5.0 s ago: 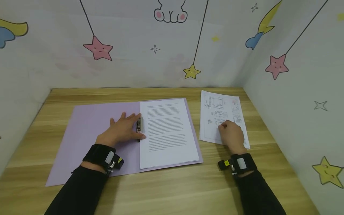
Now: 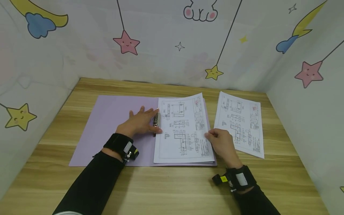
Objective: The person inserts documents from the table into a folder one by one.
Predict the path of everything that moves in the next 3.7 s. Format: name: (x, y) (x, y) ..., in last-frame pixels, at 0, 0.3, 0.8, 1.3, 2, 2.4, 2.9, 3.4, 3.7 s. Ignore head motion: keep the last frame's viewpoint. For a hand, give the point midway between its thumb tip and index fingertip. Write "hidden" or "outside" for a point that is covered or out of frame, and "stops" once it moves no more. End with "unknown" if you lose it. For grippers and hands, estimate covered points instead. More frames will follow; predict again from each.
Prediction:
technical drawing sheet with red stamp: (239, 123) (239, 123) (239, 123) (239, 123) (239, 123) (249, 127) (250, 126) (255, 118) (244, 121)
right hand: (203, 134) (204, 133) (208, 130) (234, 130) (250, 137) (253, 136) (256, 129) (257, 125) (247, 126)

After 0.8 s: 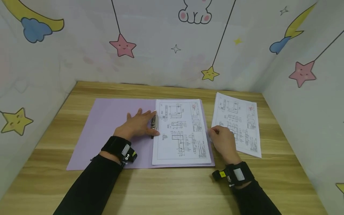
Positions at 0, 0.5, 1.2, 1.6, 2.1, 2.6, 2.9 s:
technical drawing sheet with red stamp: (236, 123) (236, 123) (236, 123) (243, 124) (245, 123) (248, 114) (237, 117)
right hand: (206, 130) (231, 130) (247, 137) (250, 135) (252, 129) (254, 124) (243, 126)

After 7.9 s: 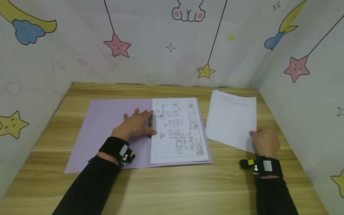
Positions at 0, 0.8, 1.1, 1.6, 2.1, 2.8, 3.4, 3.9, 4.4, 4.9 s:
mostly blank sheet with a few text lines: (232, 120) (235, 111) (216, 115) (190, 122) (185, 127) (178, 128) stops
right hand: (248, 133) (252, 124) (235, 125) (211, 128) (205, 131) (199, 131) (198, 132) (198, 131) (210, 126) (235, 129)

